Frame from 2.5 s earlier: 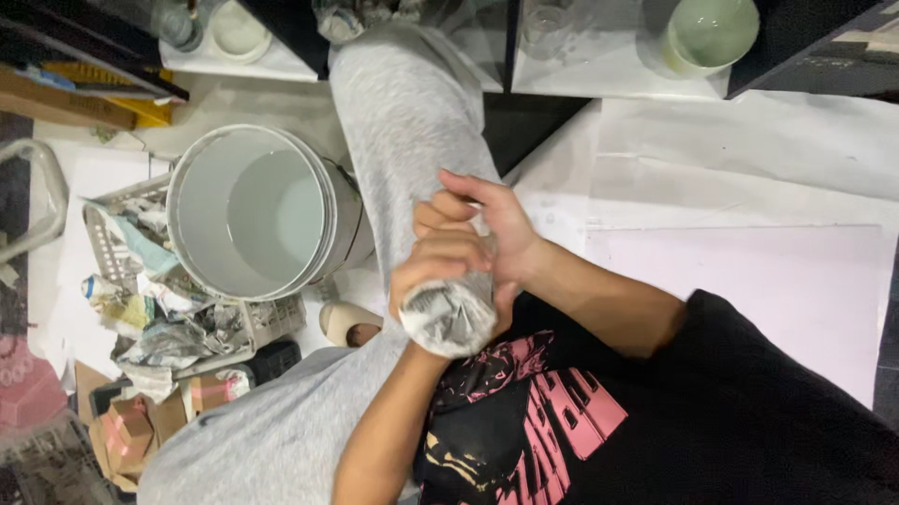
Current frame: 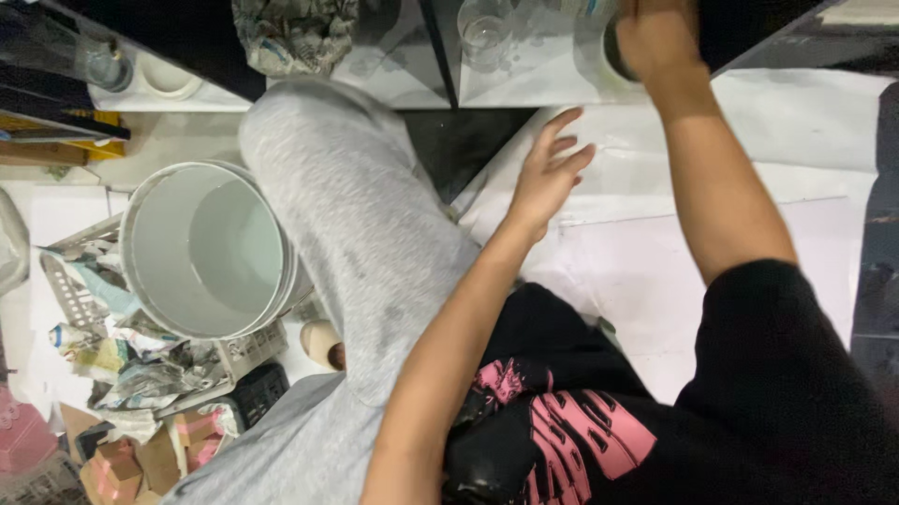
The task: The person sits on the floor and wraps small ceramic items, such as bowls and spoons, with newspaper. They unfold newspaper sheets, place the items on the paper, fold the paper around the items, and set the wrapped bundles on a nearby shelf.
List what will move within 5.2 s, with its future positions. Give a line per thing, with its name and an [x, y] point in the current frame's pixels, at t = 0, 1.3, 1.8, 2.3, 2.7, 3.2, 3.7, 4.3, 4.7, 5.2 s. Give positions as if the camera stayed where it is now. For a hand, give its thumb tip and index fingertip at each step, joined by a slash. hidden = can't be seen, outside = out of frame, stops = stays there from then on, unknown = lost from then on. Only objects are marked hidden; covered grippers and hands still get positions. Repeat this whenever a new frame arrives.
newspaper sheet with red masthead: hidden hidden hidden hidden hidden hidden hidden [110, 413] [229, 368] [177, 395]
left hand: [591, 152]/[575, 113] [572, 112]/[572, 53] [533, 133]/[525, 111] [207, 365]/[170, 343] [178, 443]/[170, 427] [125, 465]/[95, 466] [112, 465]/[91, 464] [129, 430]/[81, 410] [175, 391]/[186, 372] [143, 403]/[153, 384]
right hand: [629, 4]/[636, 1] [618, 46]/outside unknown

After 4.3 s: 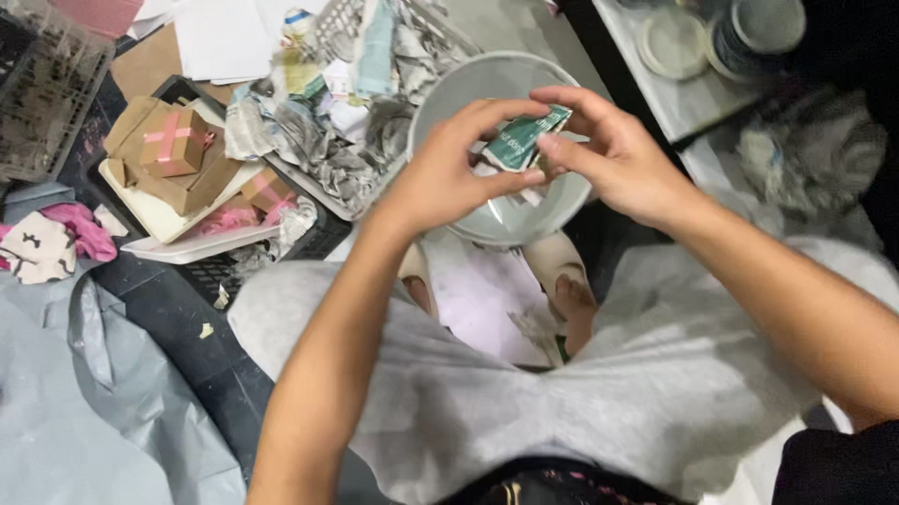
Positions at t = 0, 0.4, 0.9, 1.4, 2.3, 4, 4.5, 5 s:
newspaper sheet with red masthead: [523, 143] [611, 258] [591, 227] [589, 227] [647, 216] [555, 223] [564, 224] [549, 227]
left hand: [529, 183]/[533, 114] [575, 213]/[583, 208] [542, 177]/[556, 174] [537, 172]/[550, 171] [586, 231]/[594, 211] [456, 168]/[492, 147] [467, 174]/[503, 153] [452, 156]/[505, 137]
right hand: [543, 144]/[531, 96] [670, 211]/[659, 171] [666, 259]/[659, 193] [663, 262]/[639, 226] [742, 150]/[731, 143] [717, 163]/[726, 129] unknown

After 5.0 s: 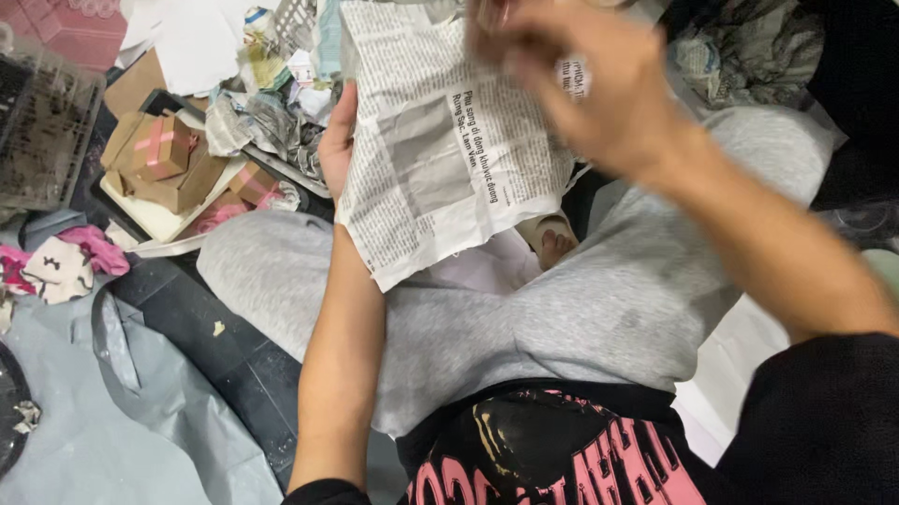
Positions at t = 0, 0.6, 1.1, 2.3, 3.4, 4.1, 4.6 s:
newspaper sheet with red masthead: [449, 147] [442, 152] [454, 162] [464, 193] [497, 194] [520, 193] [505, 181]
small brown ceramic cup: hidden [474, 121] [481, 121] [490, 122] [542, 175] [547, 169] [517, 167]
left hand: [346, 93]/[389, 69] [397, 113]/[444, 98] [440, 137]/[467, 123] [437, 138]/[452, 109] [480, 151]/[498, 125] [496, 166]/[514, 150] [499, 162]/[511, 151]

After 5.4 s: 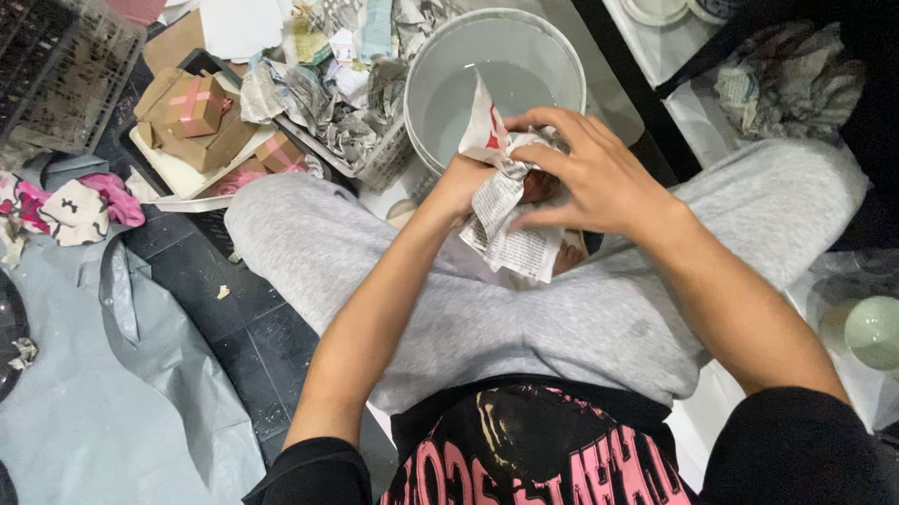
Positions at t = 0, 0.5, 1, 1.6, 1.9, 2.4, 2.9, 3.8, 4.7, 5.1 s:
newspaper sheet with red masthead: [511, 189] [513, 172] [547, 147] [537, 186] [494, 158] [505, 157] [538, 160] [540, 156] [546, 187] [536, 140]
small brown ceramic cup: [538, 182] [551, 153] [536, 150] [518, 146] [508, 144] [513, 143] hidden hidden hidden hidden
left hand: [522, 171]/[522, 139] [491, 133]/[521, 121] [520, 220]/[539, 119] [540, 192]/[528, 167] [500, 136]/[493, 144] [526, 143]/[491, 154] [547, 191]/[532, 161] [545, 171]/[536, 131] [564, 213]/[571, 147] [555, 166]/[532, 106]
right hand: [518, 228]/[512, 157] [528, 181]/[545, 120] [543, 188]/[539, 140] [533, 198]/[540, 135] [554, 185]/[569, 60] [550, 142]/[550, 122] [554, 123]/[556, 112] [537, 161]/[538, 108] [539, 186]/[523, 159] [555, 144]/[571, 103]

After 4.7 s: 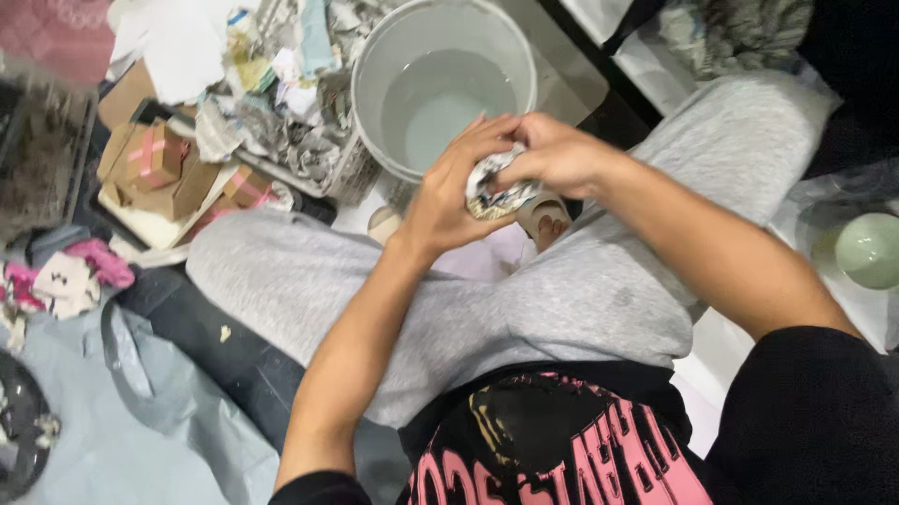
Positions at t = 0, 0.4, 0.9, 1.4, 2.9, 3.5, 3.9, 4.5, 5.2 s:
newspaper sheet with red masthead: [500, 182] [480, 139] [496, 154] [557, 233] [664, 283] [778, 164] hidden hidden hidden
left hand: [522, 205]/[510, 141] [505, 161]/[469, 107] [527, 179]/[497, 118] [570, 286]/[586, 215] [668, 324]/[697, 264] [720, 261]/[750, 153] [717, 264]/[751, 227] [590, 190]/[614, 162] [169, 174]/[165, 143]
right hand: [496, 182]/[477, 159] [498, 140]/[506, 97] [514, 157]/[507, 138] [568, 279]/[562, 244] [674, 332]/[667, 295] [752, 189]/[759, 175] [761, 135]/[794, 105] [738, 49]/[753, 19] [325, 203]/[320, 197]

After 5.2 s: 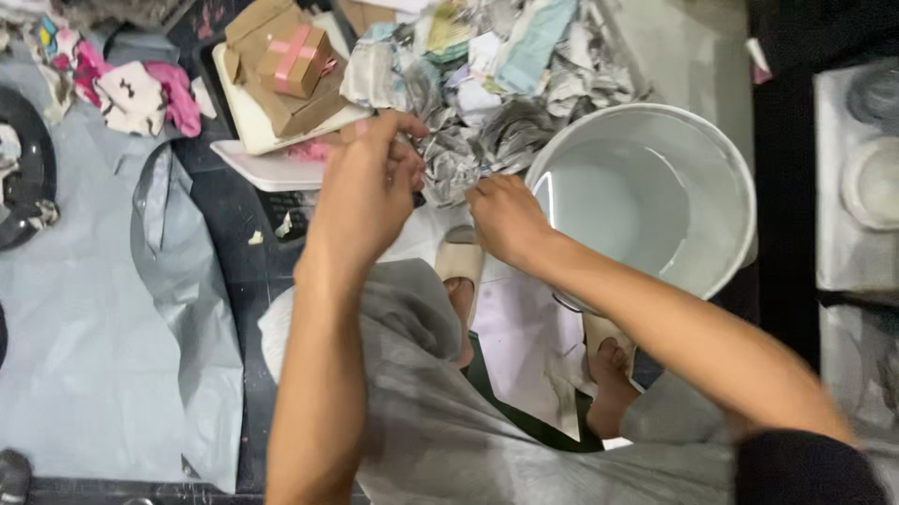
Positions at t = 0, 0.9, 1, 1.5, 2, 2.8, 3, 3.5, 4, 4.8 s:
newspaper piece with blue lettering: hidden hidden hidden [481, 142] [604, 224] [667, 324] [672, 300] [641, 318] [636, 234] [720, 265]
left hand: [401, 171]/[419, 140] [422, 151]/[427, 108] [421, 148]/[427, 107] [475, 190]/[453, 103] [573, 218]/[588, 183] [640, 320]/[656, 276] [625, 289]/[655, 255] [619, 304]/[644, 253] [585, 222]/[608, 211] [612, 277]/[628, 222]
right hand: [484, 226]/[482, 215] [512, 153]/[521, 148] [508, 147]/[512, 146] [475, 135]/[488, 140] [638, 267]/[625, 204] [653, 385]/[687, 304] [685, 360]/[716, 297] [710, 358]/[721, 340] [699, 358]/[699, 345] [797, 416]/[882, 287]

